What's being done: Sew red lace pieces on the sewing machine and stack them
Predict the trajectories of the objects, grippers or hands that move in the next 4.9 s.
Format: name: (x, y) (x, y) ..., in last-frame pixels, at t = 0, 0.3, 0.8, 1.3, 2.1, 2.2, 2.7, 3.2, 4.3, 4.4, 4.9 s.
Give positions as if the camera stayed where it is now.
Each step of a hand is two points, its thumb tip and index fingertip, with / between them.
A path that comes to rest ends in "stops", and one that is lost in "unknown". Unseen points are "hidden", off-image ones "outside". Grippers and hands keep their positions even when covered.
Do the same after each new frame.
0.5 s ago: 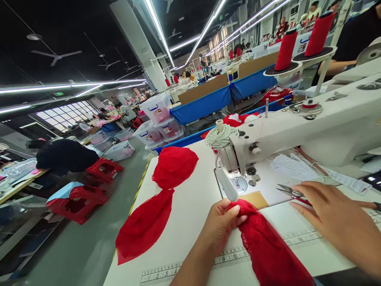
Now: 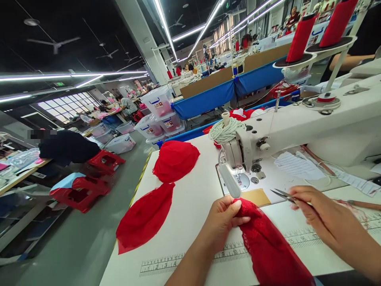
red lace fabric piece: (268, 245) (269, 247) (268, 246) (267, 246) (264, 242) (263, 242) (269, 247) (273, 228) (262, 257) (260, 259) (265, 268)
thread snips with red and black handle: (292, 199) (267, 208) (264, 209) (263, 209) (302, 194) (313, 194) stops
left hand: (245, 200)/(246, 207) (245, 202)/(249, 210) (245, 202)/(252, 211) (246, 201)/(253, 211) (239, 198)/(240, 208) (239, 198)/(240, 207) (241, 200)/(242, 203) (236, 198)/(238, 199) (256, 246)/(257, 247) (252, 241)/(255, 243) (268, 281)/(261, 274)
right hand: (299, 204)/(289, 200) (271, 212)/(259, 201) (277, 209)/(261, 211) (274, 208)/(259, 209) (294, 193)/(292, 189) (303, 192)/(298, 182) (271, 221)/(267, 218) (252, 250)/(249, 227) (257, 252)/(251, 217) (258, 248)/(252, 221) outside/(251, 258)

